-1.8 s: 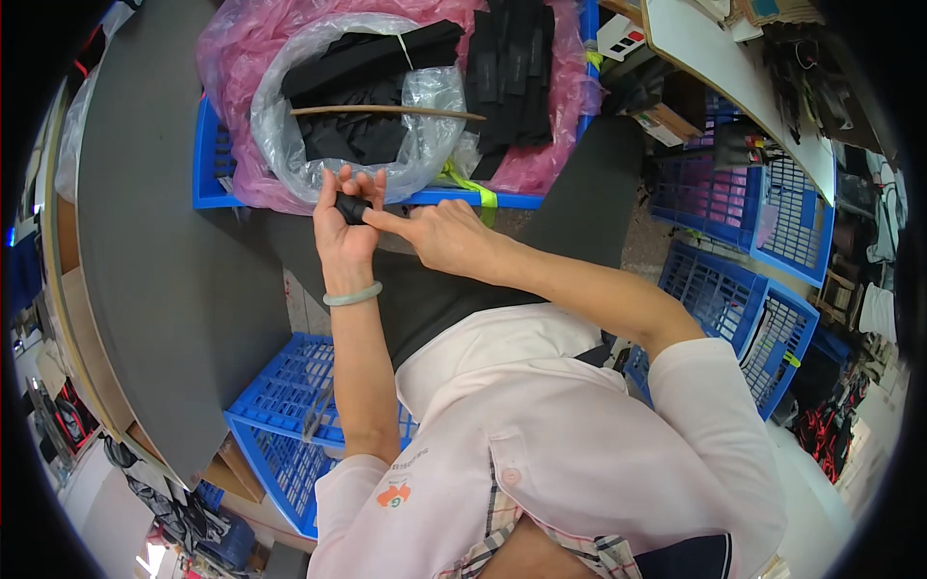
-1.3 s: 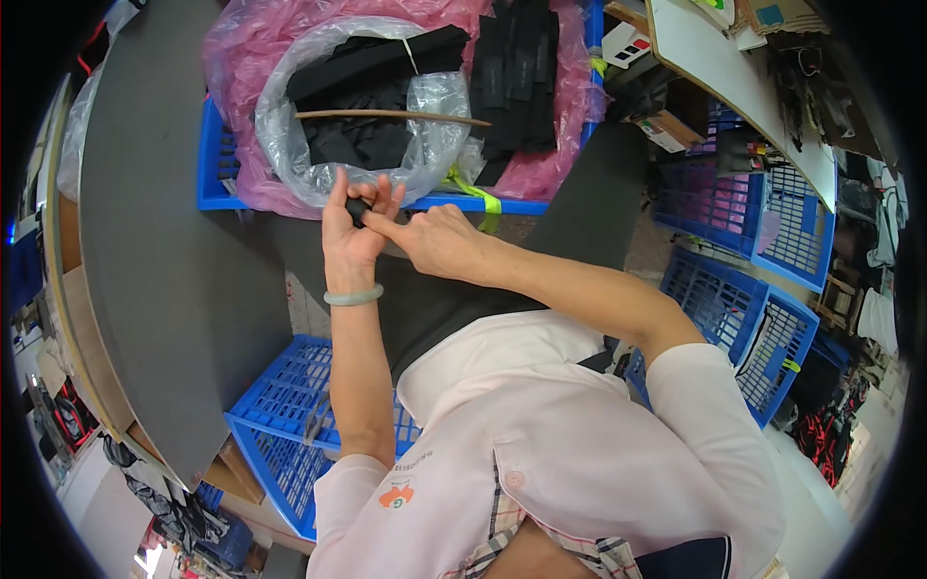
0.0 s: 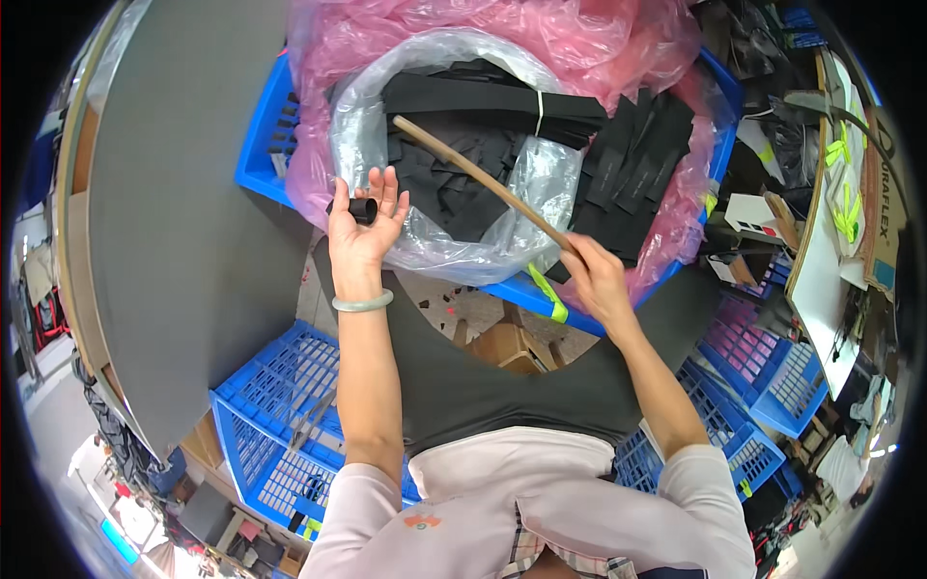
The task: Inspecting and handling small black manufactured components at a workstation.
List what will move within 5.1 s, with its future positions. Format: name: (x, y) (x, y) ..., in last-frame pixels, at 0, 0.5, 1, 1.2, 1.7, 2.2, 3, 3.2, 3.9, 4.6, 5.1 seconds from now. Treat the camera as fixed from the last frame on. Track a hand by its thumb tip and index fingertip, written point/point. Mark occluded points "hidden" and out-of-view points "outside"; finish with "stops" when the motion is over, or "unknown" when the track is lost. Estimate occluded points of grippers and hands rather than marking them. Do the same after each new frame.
wooden stick: (485, 179) (453, 271) (415, 274) (409, 264) (347, 194) (357, 238) (466, 193) (472, 183) (486, 183) stops
short black printed fabric sleeve: (362, 210) (327, 225) (276, 221) (281, 237) (335, 247) (282, 271) (291, 204) (434, 208) (456, 212) (426, 176) (498, 121)
long black strip: hidden hidden hidden hidden hidden hidden hidden hidden hidden (434, 60) (715, 32)
left hand: (343, 175)/(358, 192) (321, 189)/(334, 219) (282, 197)/(309, 246) (312, 205)/(337, 260) (382, 257)/(416, 291) (342, 261)/(386, 286) (315, 199)/(321, 185) (397, 231)/(383, 183) (431, 195)/(461, 177) (432, 178)/(433, 149) (501, 131)/(512, 110)
right hand: (562, 250)/(565, 236) (576, 344)/(566, 320) (524, 359)/(505, 331) (508, 342)/(496, 311) (457, 324)/(446, 288) (487, 339)/(470, 304) (544, 245)/(542, 229) (505, 194)/(499, 180) (489, 210)/(489, 209) (458, 83)/(459, 76) (718, 93)/(728, 107)

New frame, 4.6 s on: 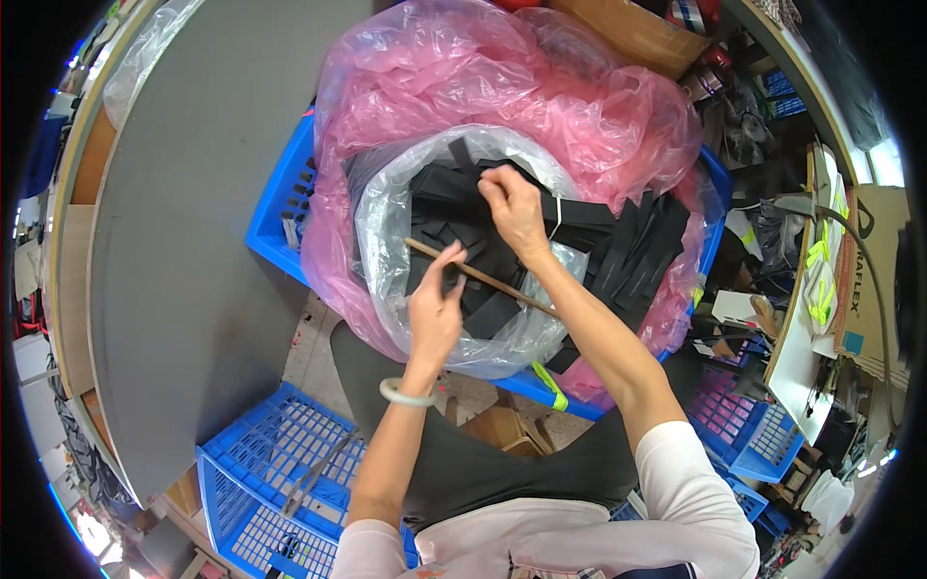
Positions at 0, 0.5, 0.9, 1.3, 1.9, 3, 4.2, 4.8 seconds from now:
short black printed fabric sleeve: (450, 276) (523, 230) (507, 368) (492, 416) (462, 378) (448, 405) (426, 351) (497, 394)
long black strip: (466, 158) (741, 193) (550, 360) (544, 382) (533, 416) (509, 410) (497, 421) (530, 432)
left hand: (456, 279)/(458, 250) (527, 241)/(536, 219) (559, 383)/(546, 334) (541, 422)/(530, 420) (471, 353)/(477, 341) (470, 378)/(448, 371) (466, 347)/(473, 336) (544, 390)/(549, 380)
right hand: (486, 185)/(487, 177) (731, 247)/(737, 259) (561, 396)/(573, 393) (549, 439)/(549, 422) (546, 429)/(556, 430) (518, 426)/(516, 414) (510, 429)/(492, 397) (507, 425)/(510, 396)

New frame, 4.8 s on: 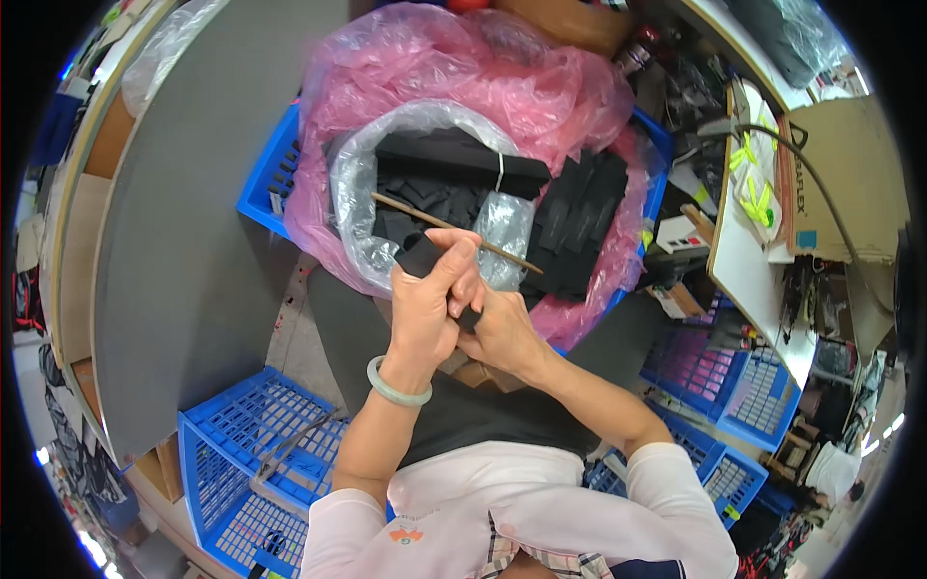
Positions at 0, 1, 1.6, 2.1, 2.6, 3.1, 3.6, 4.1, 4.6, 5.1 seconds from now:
short black printed fabric sleeve: (435, 278) (483, 344) (459, 331) (471, 347) (483, 324) (481, 350) (497, 333) (479, 337) (488, 332) (502, 294)
long black strip: (468, 317) (497, 318) (502, 328) (501, 350) (498, 282) (545, 323) (527, 299) (524, 328) (487, 342) (500, 307)
left hand: (462, 245)/(469, 243) (516, 373)/(532, 366) (500, 330)/(467, 315) (501, 359)/(500, 335) (514, 332)/(510, 338) (517, 374)/(512, 352) (493, 327)/(510, 284) (505, 345)/(520, 314) (501, 355)/(533, 366) (509, 333)/(520, 352)
right hand: (454, 331)/(454, 298) (501, 326)/(491, 309) (473, 372)/(488, 313) (480, 361)/(495, 333) (495, 252)/(530, 285) (509, 348)/(509, 323) (508, 307)/(511, 302) (506, 340)/(511, 313) (498, 274)/(492, 277) (499, 246)/(501, 251)

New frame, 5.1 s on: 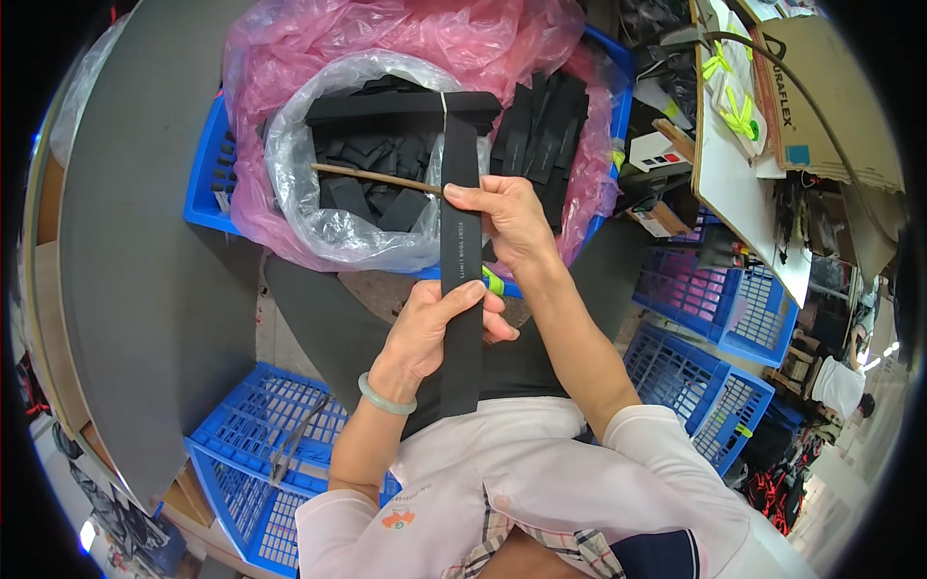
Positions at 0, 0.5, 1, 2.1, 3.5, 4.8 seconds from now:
small black fabric piece: hidden hidden hidden hidden (363, 208) (440, 240)
left hand: (477, 289)/(493, 308) (471, 298)/(478, 309) (495, 281)/(497, 294) (359, 219)/(355, 216) (359, 213)/(364, 228) (433, 244)/(428, 238)
right hand: (449, 195)/(453, 200) (450, 209)/(450, 216) (482, 179)/(478, 191) (399, 121)/(389, 101) (414, 225)/(404, 186) (452, 247)/(455, 235)

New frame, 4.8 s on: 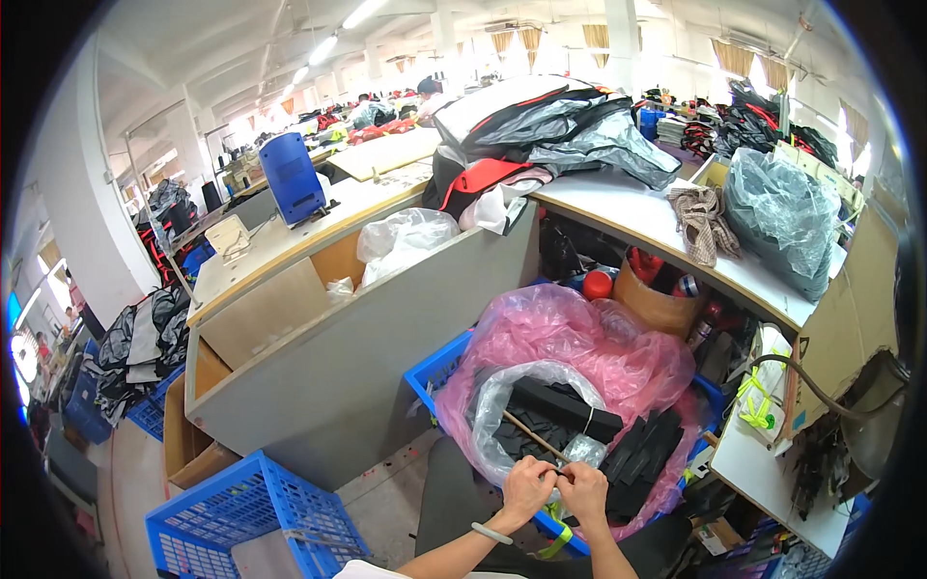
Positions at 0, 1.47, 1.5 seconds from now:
small black fabric piece: (558, 472) (535, 425) (546, 409)
left hand: (553, 472)/(551, 470) (487, 439)/(493, 440) (470, 441)/(478, 442)
right hand: (562, 477)/(567, 473) (525, 433)/(531, 421) (529, 430)/(536, 417)

